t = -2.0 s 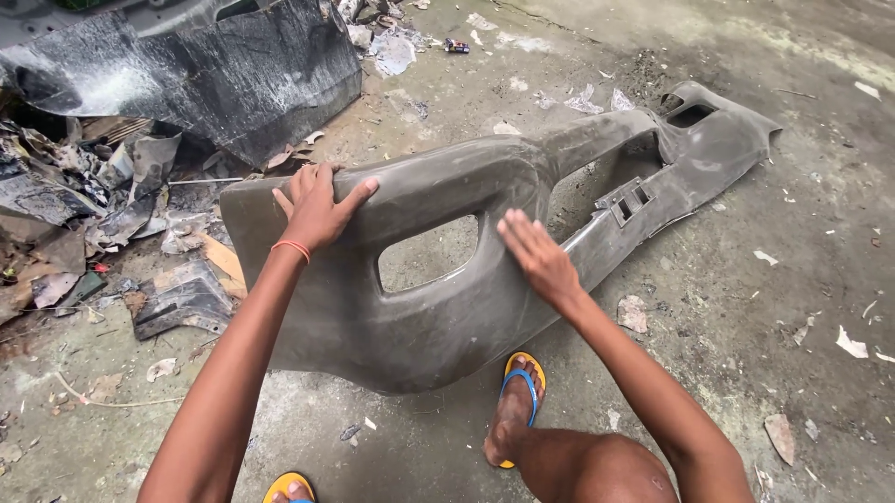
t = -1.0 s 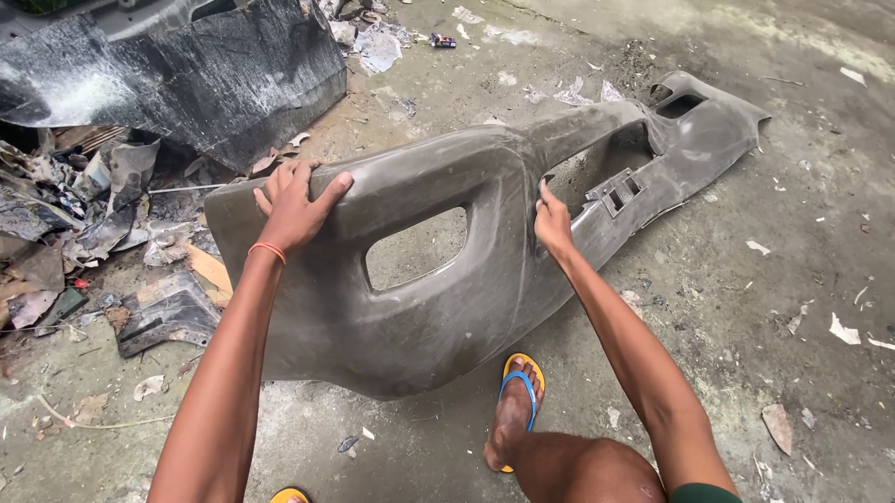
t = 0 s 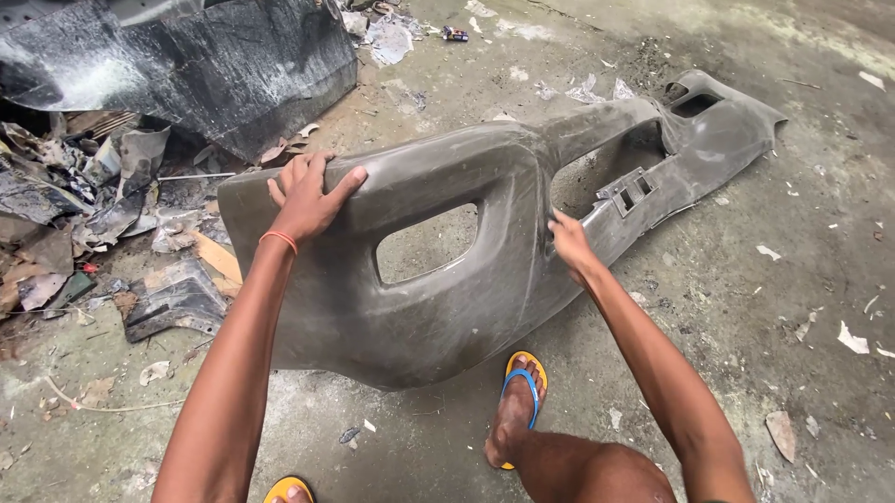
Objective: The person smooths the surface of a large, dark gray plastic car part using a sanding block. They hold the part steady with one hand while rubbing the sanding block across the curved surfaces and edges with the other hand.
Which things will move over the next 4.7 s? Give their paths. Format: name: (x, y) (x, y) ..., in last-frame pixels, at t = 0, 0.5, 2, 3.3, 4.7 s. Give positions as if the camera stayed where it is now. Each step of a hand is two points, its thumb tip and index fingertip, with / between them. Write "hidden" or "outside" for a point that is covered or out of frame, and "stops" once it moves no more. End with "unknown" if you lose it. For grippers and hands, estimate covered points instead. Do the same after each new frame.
small gray sanding pad: (552, 215) (502, 125) (472, 252) (537, 225) (528, 183)
left hand: (364, 170)/(340, 160) (377, 213)/(340, 165) stops
right hand: (552, 226)/(551, 211) (518, 166)/(488, 131) (490, 274)/(463, 258) (536, 269)/(527, 225) (536, 228)/(518, 183)

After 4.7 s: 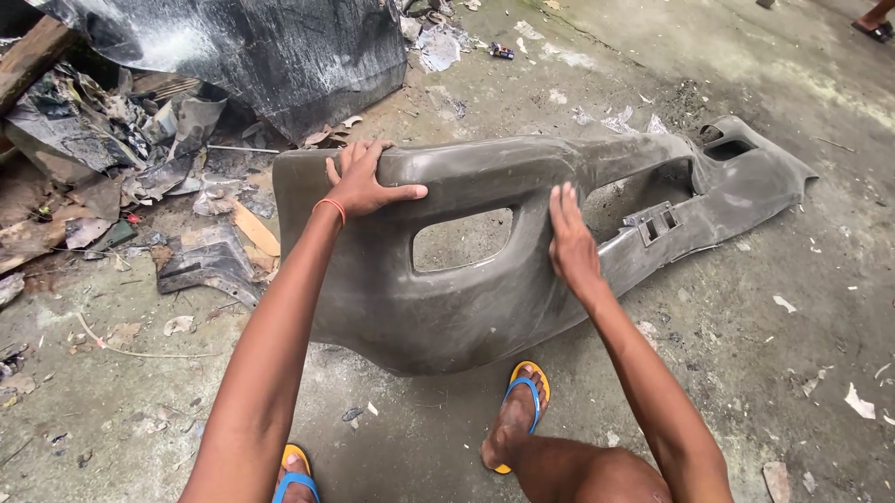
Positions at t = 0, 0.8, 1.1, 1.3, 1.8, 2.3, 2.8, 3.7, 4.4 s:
small gray sanding pad: (564, 191) (535, 134) (572, 150) (556, 214) (520, 242) (527, 240) (531, 208) (469, 252) (488, 240)
left hand: (426, 195)/(397, 147) (420, 198)/(394, 150) (419, 198)/(396, 150) (417, 190)/(395, 143) (454, 259)/(450, 239) (477, 267)/(441, 257) (485, 265)/(447, 269) (432, 334)/(418, 273) (413, 262)/(418, 260)
right hand: (565, 236)/(555, 190) (552, 166)/(528, 137) (569, 195)/(567, 152) (562, 252)/(545, 215) (530, 276)/(509, 245) (535, 280)/(513, 247) (547, 251)/(520, 216) (496, 280)/(462, 258) (505, 277)/(480, 243)

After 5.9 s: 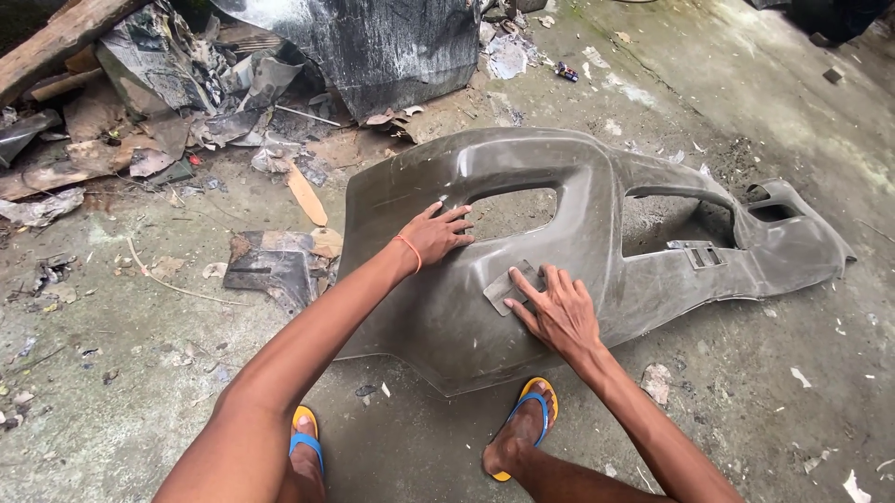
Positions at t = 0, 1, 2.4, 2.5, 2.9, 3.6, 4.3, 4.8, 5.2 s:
dark gray plastic car bumper: (604, 235) (608, 238) (606, 240) (605, 240) (615, 255) (614, 249) (613, 248) (605, 241) (606, 241)
small gray sanding pad: (512, 286) (508, 279) (482, 270) (490, 263) (467, 285) (460, 292) (424, 385) (434, 333) (535, 251)
left hand: (453, 241)/(468, 243) (461, 245)/(470, 247) (466, 242)/(473, 242) (463, 242)/(473, 245) (476, 253)/(481, 261) (473, 250)/(474, 255) (472, 250)/(485, 253) (466, 245)/(479, 247) (455, 246)/(471, 244)
right hand: (510, 302)/(514, 273) (522, 322)/(497, 276) (487, 303)/(468, 277) (498, 296)/(482, 266) (465, 318)/(452, 295) (467, 329)/(450, 302) (449, 419)/(429, 400) (451, 365)/(433, 343) (531, 283)/(520, 256)

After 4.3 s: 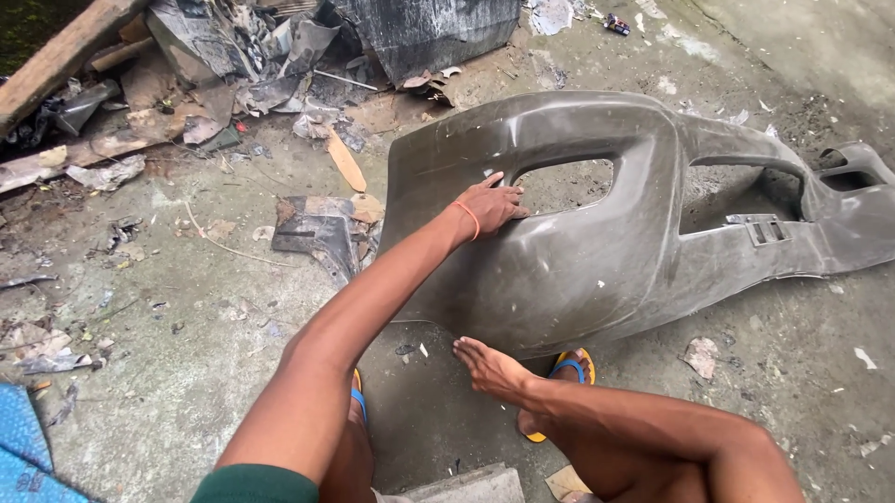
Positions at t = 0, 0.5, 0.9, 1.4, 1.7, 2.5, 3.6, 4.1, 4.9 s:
small gray sanding pad: (460, 345) (471, 294) (578, 212) (620, 204) (598, 205) (598, 232) (670, 232) (680, 170) (676, 147)
left hand: (510, 214)/(524, 216) (504, 209)/(518, 211) (493, 209)/(509, 207) (486, 230)/(515, 218) (487, 231)/(517, 221) (519, 257)/(525, 225) (527, 292)/(527, 223) stops
right hand: (484, 378)/(465, 359) (488, 326)/(470, 304) (572, 245)/(561, 217) (623, 227)/(605, 203) (599, 223)/(586, 204) (611, 267)/(587, 233) (664, 270)/(662, 230) (675, 203)/(671, 166) (672, 176)/(670, 139)

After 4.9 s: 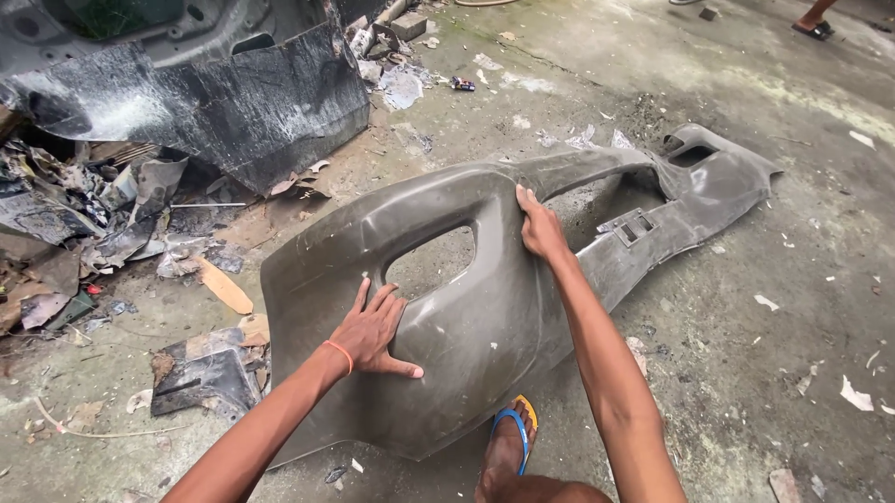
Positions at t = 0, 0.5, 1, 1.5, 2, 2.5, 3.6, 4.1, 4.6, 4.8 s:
small gray sanding pad: (523, 191) (538, 303) (544, 230) (548, 283) (547, 200) (541, 280) (541, 316) (448, 310) (462, 273) (489, 243)
right hand: (530, 218)/(516, 186) (546, 342)/(527, 304) (550, 258)/(537, 228) (556, 325)/(539, 287) (546, 218)/(540, 194) (548, 320)/(528, 279) (543, 359)/(531, 315) (485, 347)/(442, 324) (491, 305)/(449, 277) (519, 282)/(482, 249)

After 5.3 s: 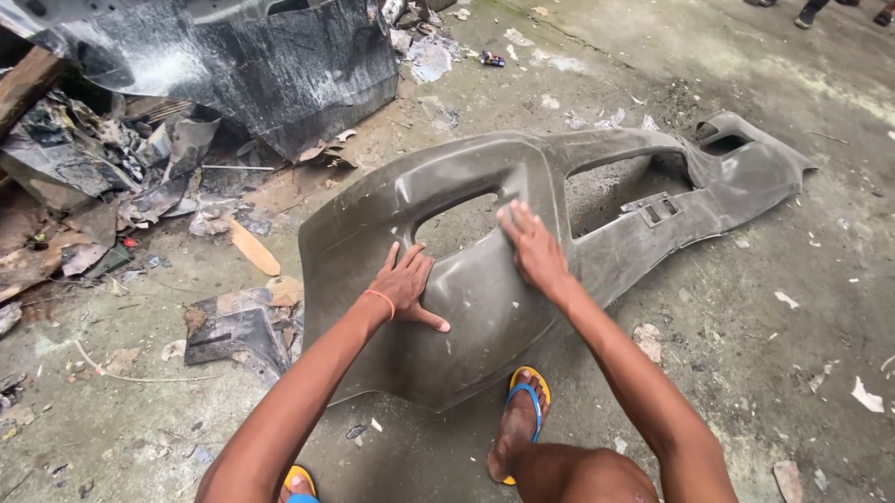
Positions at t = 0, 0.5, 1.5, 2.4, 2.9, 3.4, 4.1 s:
small gray sanding pad: (510, 212) (548, 251) (574, 302) (506, 286) (547, 188) (500, 251) (481, 248)
right hand: (524, 249)/(499, 213) (550, 293)/(537, 249) (569, 339)/(565, 297) (528, 330)/(495, 293) (549, 220)/(536, 184) (521, 285)/(489, 253) (496, 274)/(475, 257)

